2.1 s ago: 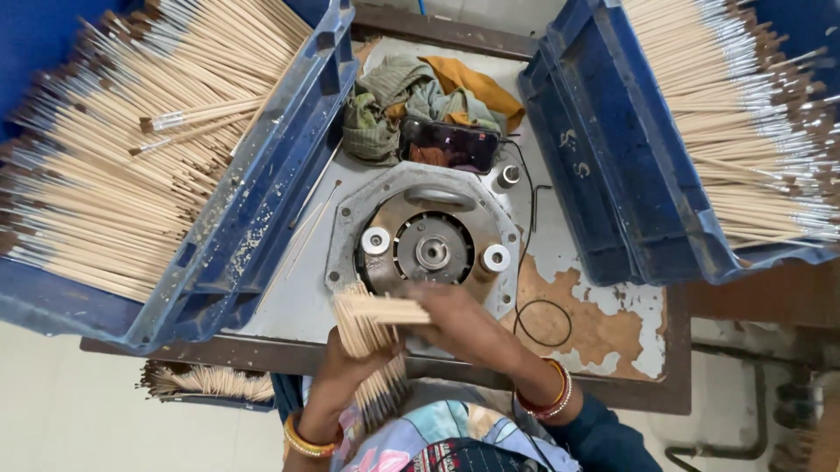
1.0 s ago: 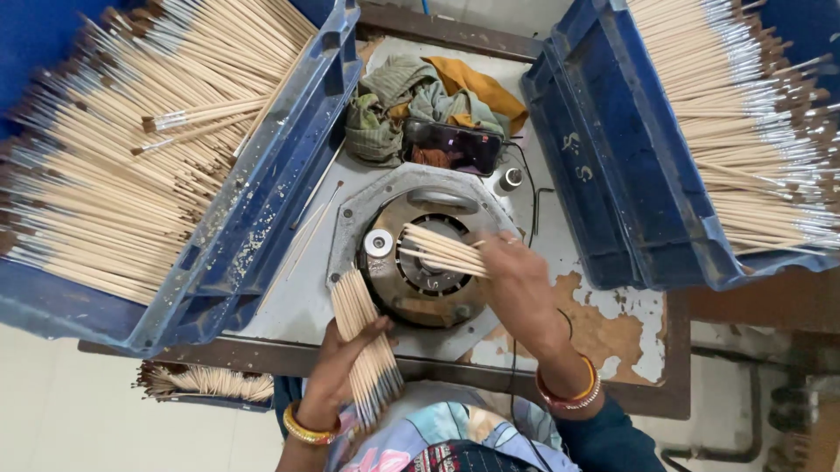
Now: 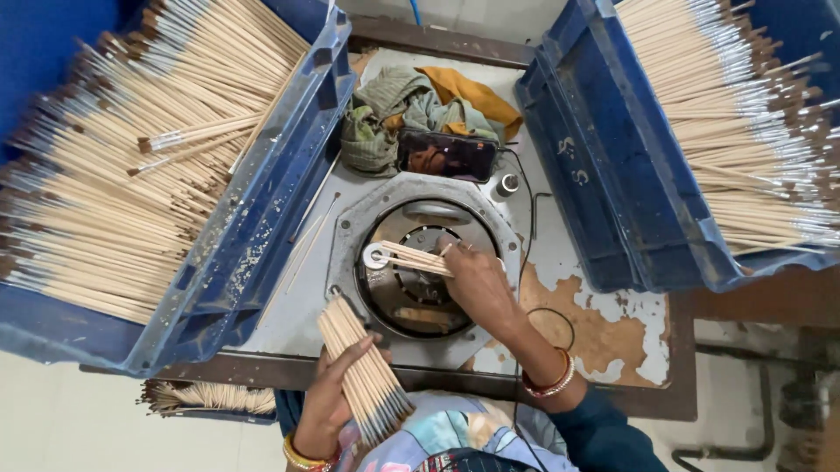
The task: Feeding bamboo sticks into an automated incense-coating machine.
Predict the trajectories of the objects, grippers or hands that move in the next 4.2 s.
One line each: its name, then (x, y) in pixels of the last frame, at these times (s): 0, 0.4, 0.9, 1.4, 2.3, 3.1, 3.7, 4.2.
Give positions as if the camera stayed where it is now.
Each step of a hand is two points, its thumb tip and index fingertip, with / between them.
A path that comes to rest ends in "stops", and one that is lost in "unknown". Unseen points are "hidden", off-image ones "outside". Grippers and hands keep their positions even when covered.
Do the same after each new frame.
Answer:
large bundle of wooden-handled brushes: (364, 367) (368, 363) (362, 367) (366, 351) (363, 347) (364, 339) (367, 352) (364, 365)
small bunch of wooden-handled brushes: (417, 260) (375, 331) (418, 258) (441, 294) (449, 257) (492, 248) (385, 333) (420, 260)
left hand: (365, 343)/(365, 332) (387, 361)/(382, 329) (368, 345)/(373, 337) (383, 344)/(380, 329) (377, 323)/(379, 319) (382, 319)/(385, 314) (394, 348)/(391, 329) (377, 346)/(379, 339)
right hand: (458, 268)/(444, 244) (411, 324)/(400, 298) (450, 269)/(441, 247) (452, 309)/(437, 292) (465, 278)/(449, 257) (466, 274)/(455, 254) (416, 320)/(412, 302) (449, 269)/(440, 239)

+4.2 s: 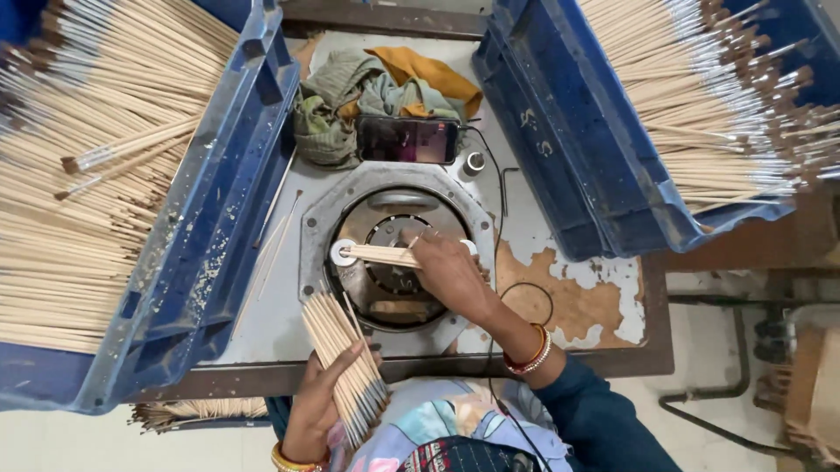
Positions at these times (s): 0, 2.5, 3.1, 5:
large bundle of wooden-handled brushes: (344, 367) (303, 333) (290, 339) hidden
left hand: (355, 347)/(358, 338) (322, 335)/(310, 328) (305, 321)/(291, 312) unknown
right hand: (419, 261)/(405, 232) (638, 95)/(637, 45) (639, 114)/(622, 74) (529, 337)/(538, 314)

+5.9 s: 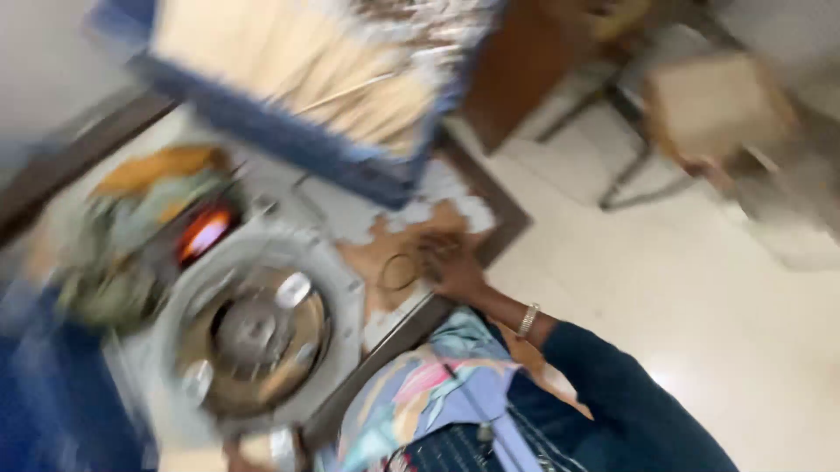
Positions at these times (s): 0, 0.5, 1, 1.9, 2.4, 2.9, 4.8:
large bundle of wooden-handled brushes: (223, 455) hidden hidden outside outside outside hidden
right hand: (423, 275)/(422, 251) (443, 296)/(447, 275) (455, 261)/(460, 236) (446, 235)/(451, 213) (435, 222)/(436, 208) (450, 217)/(451, 206) (442, 223)/(436, 208)

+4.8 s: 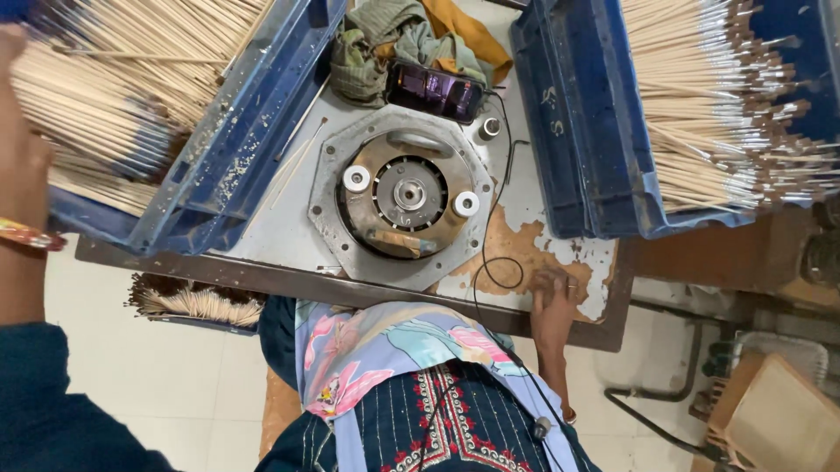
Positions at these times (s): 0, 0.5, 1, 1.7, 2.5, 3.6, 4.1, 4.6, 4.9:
large bundle of wooden-handled brushes: hidden (352, 277) (374, 299) (335, 293) (357, 282) (346, 298) (352, 284) (338, 289) (336, 308)
small bunch of wooden-handled brushes: hidden hidden hidden (490, 199) (375, 245) (416, 195) (380, 246) (510, 198) (412, 202)
right hand: (539, 286)/(544, 270) (393, 209)/(389, 180) (349, 252)/(340, 236) (509, 188)/(500, 194) (398, 257)/(407, 251) (438, 211)/(432, 194) (404, 255)/(400, 237) (478, 208)/(471, 201) (433, 216)/(430, 197)

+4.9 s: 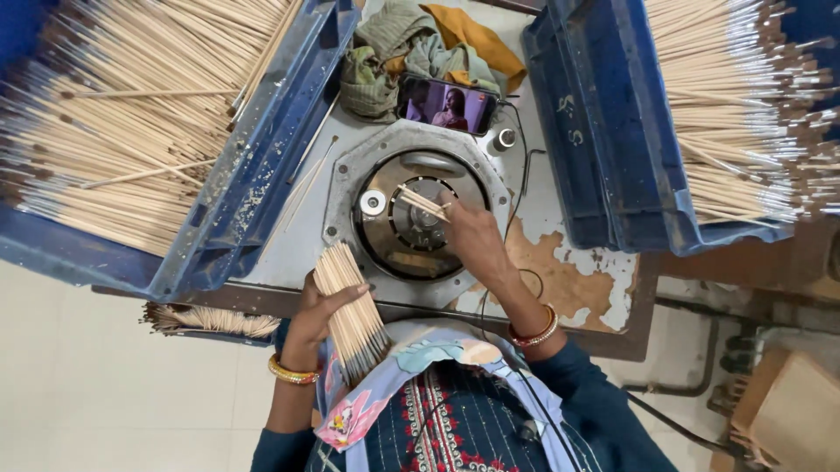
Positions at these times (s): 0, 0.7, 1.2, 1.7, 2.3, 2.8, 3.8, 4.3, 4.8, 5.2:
large bundle of wooden-handled brushes: (350, 312) (361, 304) (357, 295) (349, 303) (359, 297) (360, 291) (359, 290) (359, 303) (354, 305) (363, 295)
small bunch of wooden-handled brushes: (424, 203) (428, 198) (374, 263) (414, 199) (430, 197) (379, 262) (466, 207) (418, 225) (415, 206) (373, 267)
left hand: (361, 286)/(352, 263) (376, 281)/(367, 259) (378, 283)/(369, 252) (349, 274)/(346, 259) (364, 256)/(361, 248) (383, 277)/(374, 249) (378, 270)/(371, 249) (374, 278)/(364, 252) (358, 273)/(357, 262) (388, 280)/(378, 248)
right hand: (445, 217)/(442, 198) (461, 212)/(450, 194) (408, 263)/(405, 249) (444, 215)/(432, 200) (464, 213)/(461, 200) (416, 263)/(401, 239) (463, 226)/(456, 204) (416, 245)/(414, 230) (453, 218)/(441, 196) (418, 271)/(411, 253)

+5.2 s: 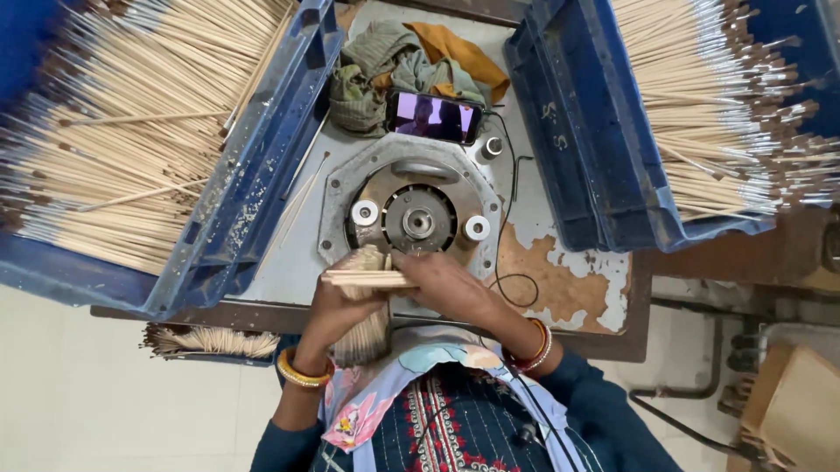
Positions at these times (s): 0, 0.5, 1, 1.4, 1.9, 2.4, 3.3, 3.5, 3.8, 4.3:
small bunch of wooden-handled brushes: (367, 278) (401, 220) (437, 207) (405, 217) (410, 211) (370, 278) (394, 262) (407, 213) (404, 215) (410, 210)
left hand: (384, 291)/(373, 260) (353, 291)/(353, 281) (377, 291)/(371, 272) (363, 294)/(356, 273) (375, 292)/(370, 274) (383, 294)/(375, 268) (380, 290)/(372, 265) (362, 280)/(360, 271) (361, 296)/(354, 279) (372, 285)/(365, 269)
right hand: (412, 280)/(404, 263) (436, 228)/(425, 213) (451, 238)/(444, 218) (431, 234)/(421, 217) (449, 225)/(437, 206) (416, 284)/(411, 267) (427, 274)/(418, 249) (448, 225)/(437, 204) (431, 230)/(421, 208) (455, 226)/(440, 200)

